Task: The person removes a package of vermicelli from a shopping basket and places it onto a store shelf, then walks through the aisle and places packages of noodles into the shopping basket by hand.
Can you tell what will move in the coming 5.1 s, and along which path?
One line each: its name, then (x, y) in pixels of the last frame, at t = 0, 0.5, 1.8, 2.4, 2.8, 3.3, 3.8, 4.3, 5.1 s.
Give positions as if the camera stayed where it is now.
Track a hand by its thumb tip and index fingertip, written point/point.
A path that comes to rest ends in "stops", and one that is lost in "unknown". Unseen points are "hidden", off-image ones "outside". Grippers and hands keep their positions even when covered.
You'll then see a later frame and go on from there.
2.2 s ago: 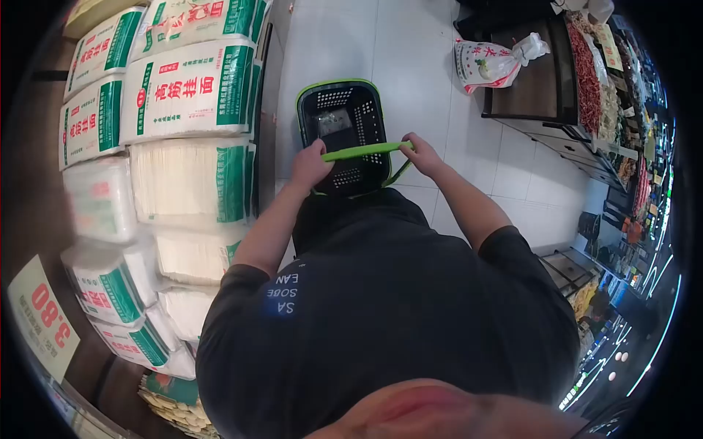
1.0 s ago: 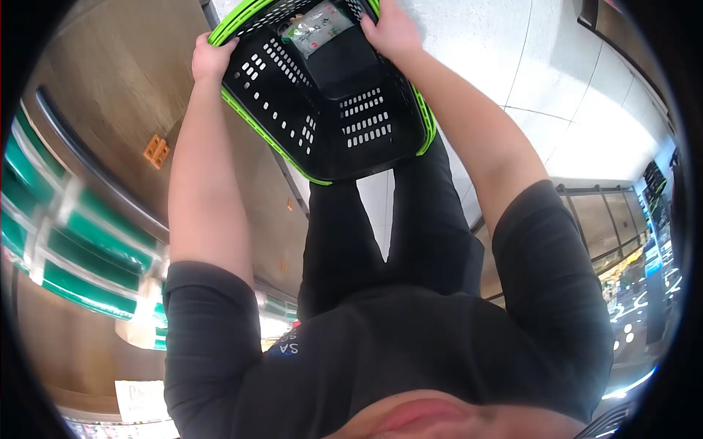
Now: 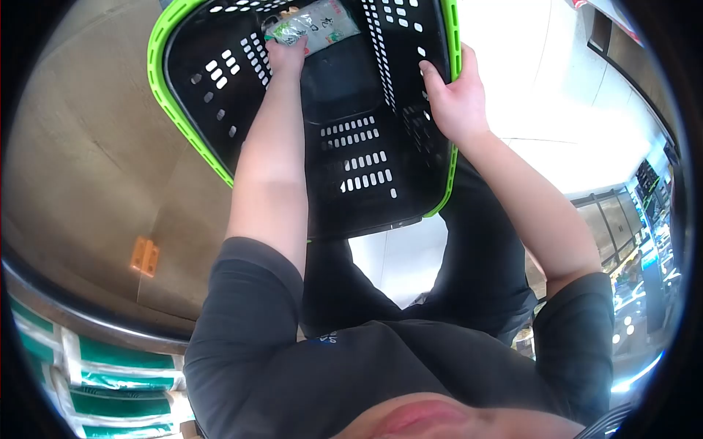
black shopping basket with green rim and handle: (319, 104) (315, 110) (287, 112) stops
white and green vermicelli package: (314, 27) (314, 31) outside outside outside outside outside outside outside
left hand: (310, 36)/(276, 43) (307, 43)/(280, 47) outside outside outside outside outside outside outside
right hand: (426, 66)/(449, 47) (419, 61)/(441, 43) outside outside outside outside outside outside outside

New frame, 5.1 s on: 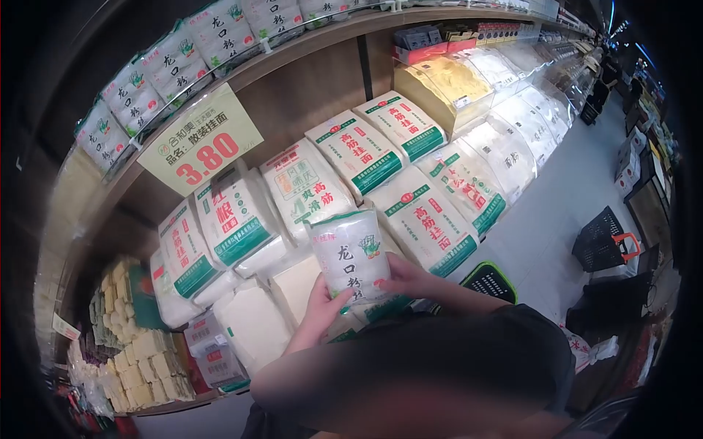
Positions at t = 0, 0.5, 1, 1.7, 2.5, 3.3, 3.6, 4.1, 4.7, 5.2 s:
white and green vermicelli package: (351, 257) (383, 186) (413, 186) hidden hidden hidden hidden hidden hidden hidden
left hand: (351, 291)/(341, 268) (389, 218)/(358, 195) (410, 226)/(381, 190) (369, 298)/(357, 287) (352, 321)/(344, 316) unknown
right hand: (379, 284)/(370, 260) (417, 229)/(419, 191) (426, 196)/(424, 169) outside outside unknown

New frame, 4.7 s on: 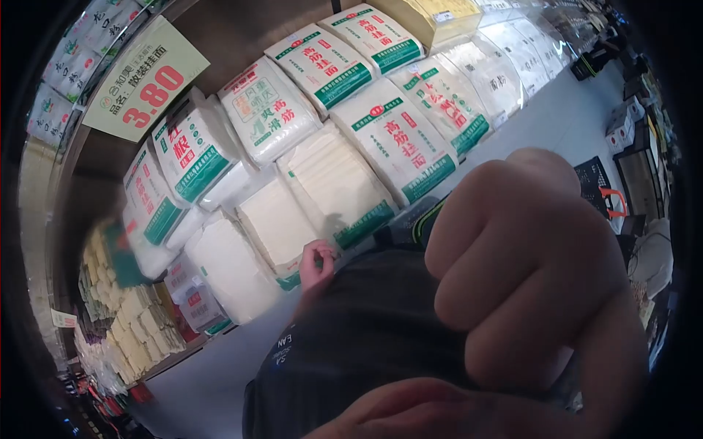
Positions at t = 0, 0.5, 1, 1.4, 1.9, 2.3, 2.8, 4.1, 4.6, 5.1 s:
black shopping basket with green rim and handle: (432, 223) (432, 223) (432, 223) (456, 233) (466, 222) (470, 243) (451, 296) (388, 366) (354, 405) (335, 406)
left hand: (327, 250)/(324, 242) (345, 268)/(344, 258) (416, 249)/(419, 244) (425, 255)/(428, 252) (427, 279)/(430, 275) (368, 347)/(371, 342) (373, 378)/(368, 365) (401, 403)/(398, 398) (405, 421)/(403, 418) (409, 414)/(407, 412)
right hand: (489, 346)/outside (479, 342)/(480, 342) (473, 266)/(480, 267) (480, 246)/(484, 250) (498, 242)/(499, 243) (482, 259)/(486, 258) (421, 340)/(428, 333) (440, 389)/(439, 383) (413, 398)/(411, 392) (410, 385)/(409, 380)

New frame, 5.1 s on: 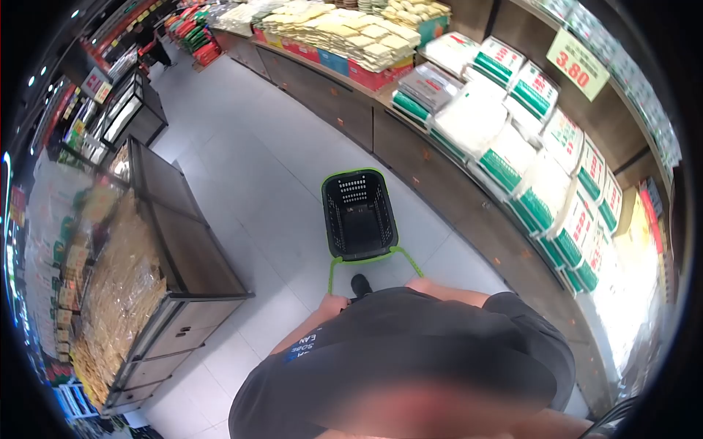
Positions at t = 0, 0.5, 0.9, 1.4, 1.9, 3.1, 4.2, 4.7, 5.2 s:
black shopping basket with green rim and handle: (360, 215) (341, 183) (335, 152) (334, 124) (307, 108) (278, 75) (239, 68) (236, 55) (232, 52)
left hand: (351, 311)/(347, 308) (348, 269)/(347, 268) (350, 231)/(351, 233) (356, 184)/(354, 185) unknown
right hand: (408, 295)/(409, 293) (403, 241)/(404, 239) (399, 206)/(399, 204) (391, 153)/(391, 152) (368, 121)/(370, 121) (315, 84)/(317, 87) (272, 71)/(276, 72) (258, 59)/(262, 61) (251, 53)/(255, 55)

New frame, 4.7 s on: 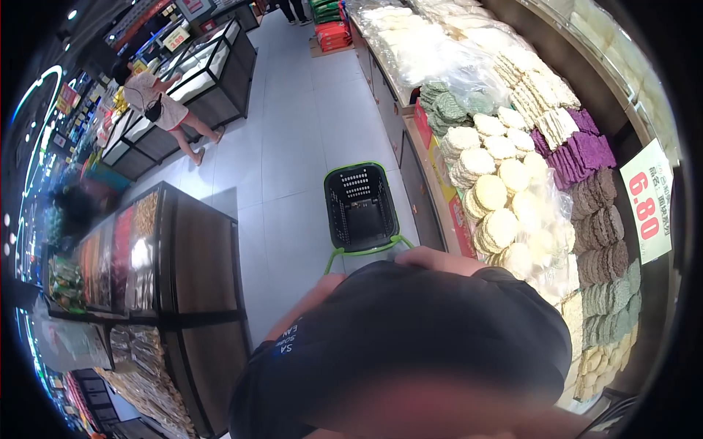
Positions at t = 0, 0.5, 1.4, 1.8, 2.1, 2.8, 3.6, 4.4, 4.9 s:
black shopping basket with green rim and handle: (361, 207) (356, 178) (324, 133) (332, 130) (337, 121) (328, 118) (325, 110) (339, 129) (340, 141)
left hand: (351, 288)/(346, 286) (349, 237)/(349, 236) (301, 179)/(301, 178) (310, 155)/(309, 155) (315, 138)/(316, 138) (295, 129)/(298, 130) (293, 122)/(295, 123) (297, 132)/(299, 133) (300, 136)/(304, 139)
right hand: (396, 274)/(401, 269) (391, 235)/(397, 233) (341, 180)/(347, 183) (350, 155)/(355, 157) (351, 150)/(357, 153) (316, 137)/(321, 139) (310, 133)/(316, 135) (319, 146)/(324, 147) (319, 160)/(324, 163)

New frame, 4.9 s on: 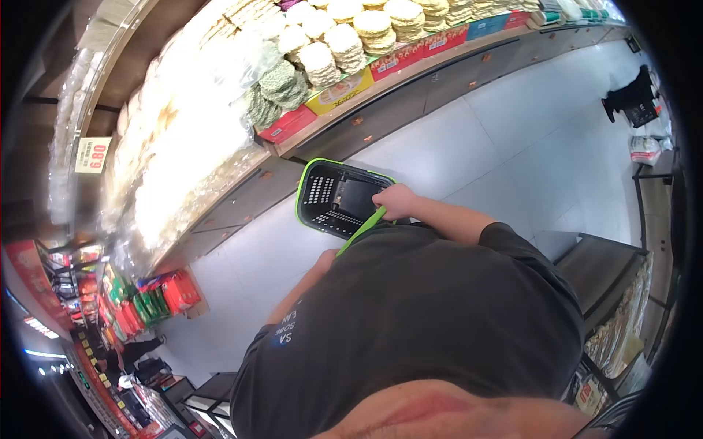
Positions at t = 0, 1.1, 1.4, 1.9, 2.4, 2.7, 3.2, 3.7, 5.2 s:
black shopping basket with green rim and handle: (346, 200) (315, 226) (310, 234) (320, 234) (360, 219) (390, 200) (415, 170) (401, 136) (497, 103)
left hand: (348, 259)/(346, 255) (316, 280)/(322, 282) (308, 283)/(313, 278) (326, 272)/(326, 265) (366, 259)/(362, 251) (390, 245)/(385, 237) (401, 218)/(402, 212) (372, 165)/(379, 158) (451, 95)/(450, 96)
right hand: (383, 214)/(384, 208) (370, 274)/(374, 265) (360, 270)/(368, 265) (369, 262)/(377, 258) (418, 248)/(423, 244) (447, 241)/(447, 236) (460, 233)/(461, 225) (446, 217)/(449, 215) (493, 158)/(496, 159)

